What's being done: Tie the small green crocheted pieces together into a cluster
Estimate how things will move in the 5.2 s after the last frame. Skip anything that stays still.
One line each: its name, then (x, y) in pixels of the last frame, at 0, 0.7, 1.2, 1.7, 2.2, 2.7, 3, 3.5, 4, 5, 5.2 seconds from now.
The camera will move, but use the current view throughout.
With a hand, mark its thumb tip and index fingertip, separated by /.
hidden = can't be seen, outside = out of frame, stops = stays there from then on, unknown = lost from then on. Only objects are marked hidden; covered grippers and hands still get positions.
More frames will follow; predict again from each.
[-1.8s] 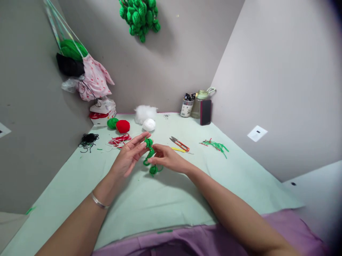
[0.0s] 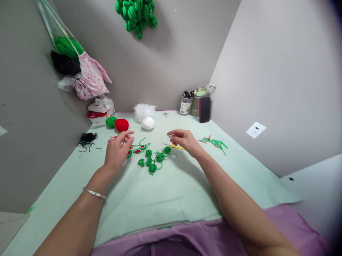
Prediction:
small red and green crocheted piece: (137, 151) (145, 151) (146, 157) (146, 155) (147, 155) (150, 152) (152, 150) hidden hidden hidden hidden
thin metal yarn needle: (169, 137) hidden hidden hidden (155, 147) (154, 144) (160, 140) (153, 146) stops
left hand: (134, 138)/(134, 133) (142, 142)/(141, 145) (139, 148)/(145, 147) (148, 149)/(148, 154) (155, 148)/(153, 150) (149, 142)/(154, 147) (151, 143)/(155, 145) (150, 148)/(157, 140) (151, 149)/(157, 139) (152, 150)/(158, 140) (152, 150)/(159, 141)
right hand: (172, 140)/(167, 137) (170, 132)/(167, 134) (167, 134)/(165, 139) (167, 133)/(169, 138) (155, 144)/(160, 150) (155, 143)/(159, 150) (162, 137)/(161, 142) (154, 147)/(155, 152) stops

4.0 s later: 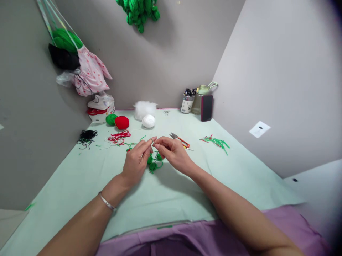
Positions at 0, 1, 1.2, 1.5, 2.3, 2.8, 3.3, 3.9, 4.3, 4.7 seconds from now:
left hand: (151, 147)/(157, 137) (152, 148)/(159, 138) (152, 148)/(160, 140) (152, 147)/(158, 140) (152, 148)/(159, 143) (152, 149)/(159, 144) (151, 144)/(151, 144) stops

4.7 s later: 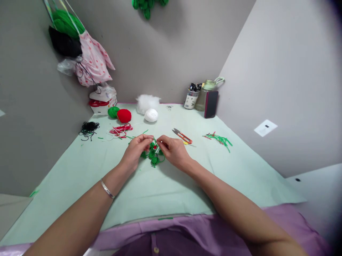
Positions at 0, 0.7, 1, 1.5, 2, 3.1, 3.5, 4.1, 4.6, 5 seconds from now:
thin metal yarn needle: (156, 141) (164, 131) (167, 131) (160, 134) (160, 133) (156, 140) (156, 139) (156, 140) (158, 140) (161, 137)
left hand: (154, 140)/(153, 139) (154, 142)/(156, 141) (163, 155)/(157, 159) (161, 143)/(160, 147) (163, 143)/(166, 148) (154, 140)/(160, 135) (154, 141)/(160, 134) (154, 142)/(159, 135) stops
right hand: (159, 143)/(157, 146) (165, 134)/(166, 136) (166, 133)/(169, 135) (160, 137)/(163, 142) (160, 135)/(162, 140) (157, 141)/(153, 145) (157, 141)/(154, 146) (158, 142)/(156, 146) (159, 141)/(160, 145) (160, 140)/(163, 144)

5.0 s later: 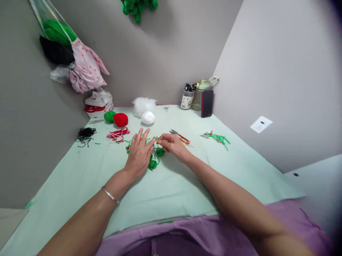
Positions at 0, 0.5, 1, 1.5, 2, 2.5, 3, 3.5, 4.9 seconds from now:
small red and green crocheted bud: (128, 149) (128, 149) (128, 149) (128, 149) (128, 149) (136, 146) (143, 144) (151, 142) (156, 152)
left hand: (151, 146)/(157, 140) (152, 147)/(158, 142) (152, 148)/(158, 145) (152, 149)/(158, 146) (151, 146)/(156, 147) (150, 142)/(150, 145) (149, 144)/(148, 147) (146, 141)/(143, 144) (157, 144)/(158, 143)

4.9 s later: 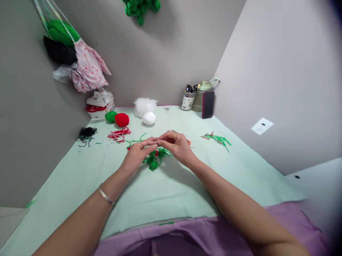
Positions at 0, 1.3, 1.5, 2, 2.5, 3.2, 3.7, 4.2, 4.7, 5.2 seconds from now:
green crocheted leafy stem piece: (150, 158) (151, 155) (150, 154) (154, 149) (154, 148) (153, 152) (155, 150) (155, 153) stops
small red and green crocheted bud: (157, 152) (176, 147) (172, 142) (169, 157) (168, 155) (167, 159) (172, 145) (169, 147) hidden hidden
thin metal yarn needle: hidden (170, 123) (170, 124) hidden hidden hidden (168, 133) (161, 140) (157, 145) (157, 145)
left hand: (158, 144)/(160, 144) (151, 157)/(149, 157) (152, 149)/(150, 151) (154, 141)/(152, 143) (151, 139)/(148, 148) (152, 141)/(152, 149) (153, 142)/(152, 149) (157, 144)/(154, 152) stops
right hand: (157, 141)/(158, 144) (171, 127)/(170, 129) (171, 126)/(171, 130) (158, 145)/(161, 147) (160, 147)/(163, 147) (160, 150)/(163, 150) (169, 131)/(172, 131) (162, 137)/(164, 140) (159, 142)/(162, 146) (158, 143)/(161, 147)

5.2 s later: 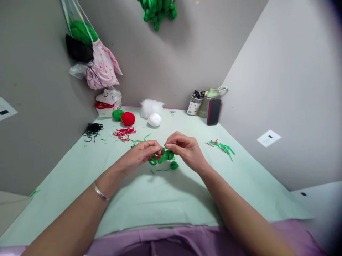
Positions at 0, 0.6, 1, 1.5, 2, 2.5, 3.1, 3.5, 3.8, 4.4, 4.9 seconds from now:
green crocheted leafy stem piece: (161, 156) (162, 155) (161, 154) (161, 156) (161, 149) (160, 144) (161, 147) (163, 151) (164, 152) (164, 153) (161, 157)
thin metal yarn needle: (164, 147) (163, 147) (164, 147) (162, 147) (162, 140) (159, 137) (161, 141) (162, 144) (166, 141) (165, 143) (163, 147)
left hand: (163, 147)/(158, 154) (162, 147)/(159, 154) (162, 147)/(159, 154) (162, 146)/(158, 154) (160, 141)/(156, 148) (159, 140)/(154, 145) (161, 143)/(155, 148) (163, 147)/(159, 148) (163, 148)/(165, 143) (163, 147)/(163, 147) (164, 150)/(162, 154)
right hand: (165, 145)/(167, 149) (164, 146)/(166, 148) (168, 143)/(166, 149) (164, 149)/(163, 152) (160, 155)/(166, 134) (168, 142)/(166, 144) (166, 143)/(163, 139) (165, 143)/(165, 145) (167, 141)/(167, 144) (164, 142)/(166, 145) (164, 146)/(165, 149)

